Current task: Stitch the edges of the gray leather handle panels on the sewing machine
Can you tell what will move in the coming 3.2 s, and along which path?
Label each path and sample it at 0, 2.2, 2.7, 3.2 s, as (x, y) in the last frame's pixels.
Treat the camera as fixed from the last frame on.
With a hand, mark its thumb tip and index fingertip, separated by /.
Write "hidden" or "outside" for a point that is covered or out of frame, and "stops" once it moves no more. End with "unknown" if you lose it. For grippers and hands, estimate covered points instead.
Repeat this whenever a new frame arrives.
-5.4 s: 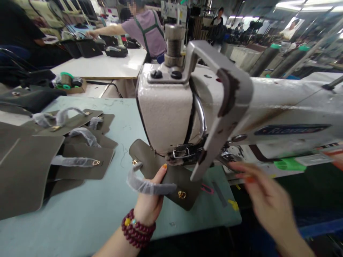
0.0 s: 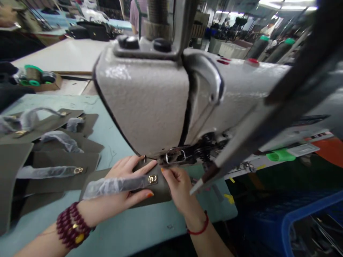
gray leather panel with wrapped handle: (128, 188) (125, 183) (124, 182) (125, 177)
right hand: (163, 168)/(169, 184) (165, 176)/(157, 183) (164, 166)/(157, 182) (162, 161)/(156, 174)

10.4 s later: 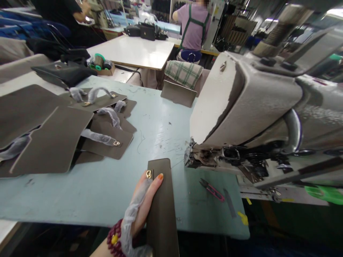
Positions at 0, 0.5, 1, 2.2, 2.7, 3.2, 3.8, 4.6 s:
gray leather panel with wrapped handle: (161, 211) (157, 211) (155, 233) (161, 134) stops
gray leather panel with wrapped handle: (53, 141) (53, 141) (53, 141) (49, 139) (14, 158) hidden (160, 206) (164, 173)
left hand: (161, 173)/(164, 167) (164, 176)/(163, 169) (164, 183)/(161, 168) (44, 155)/(31, 153) (4, 162)/(5, 152) outside/(22, 215) (152, 230)/(152, 204) (166, 181)/(167, 182)

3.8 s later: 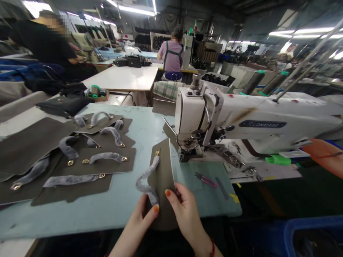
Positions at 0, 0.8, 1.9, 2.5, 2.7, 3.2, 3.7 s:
gray leather panel with wrapped handle: (162, 184) (162, 162) (174, 151) (174, 150) (173, 150) (172, 146) (162, 141)
left hand: (159, 207)/(156, 194) (165, 171)/(166, 174) (177, 152)/(177, 155) (177, 155)/(175, 159) (177, 154)/(176, 156) (178, 152)/(173, 155) (177, 154)/(174, 163)
right hand: (168, 190)/(170, 200) (172, 181)/(169, 198) (181, 157)/(177, 166) (181, 156)/(175, 168) (181, 155)/(175, 166) (177, 155)/(170, 164) (179, 155)/(178, 167)

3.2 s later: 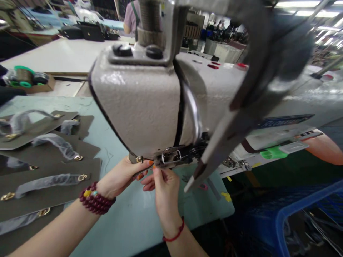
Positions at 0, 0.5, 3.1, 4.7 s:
gray leather panel with wrapped handle: (143, 160) (125, 154) (136, 185) (113, 191)
left hand: (155, 164)/(149, 168) (155, 166)/(152, 178) (145, 219)/(140, 198) (151, 175)/(141, 177)
right hand: (156, 165)/(146, 180) (158, 166)/(157, 184) (179, 180)/(172, 178) (170, 175)/(162, 187)

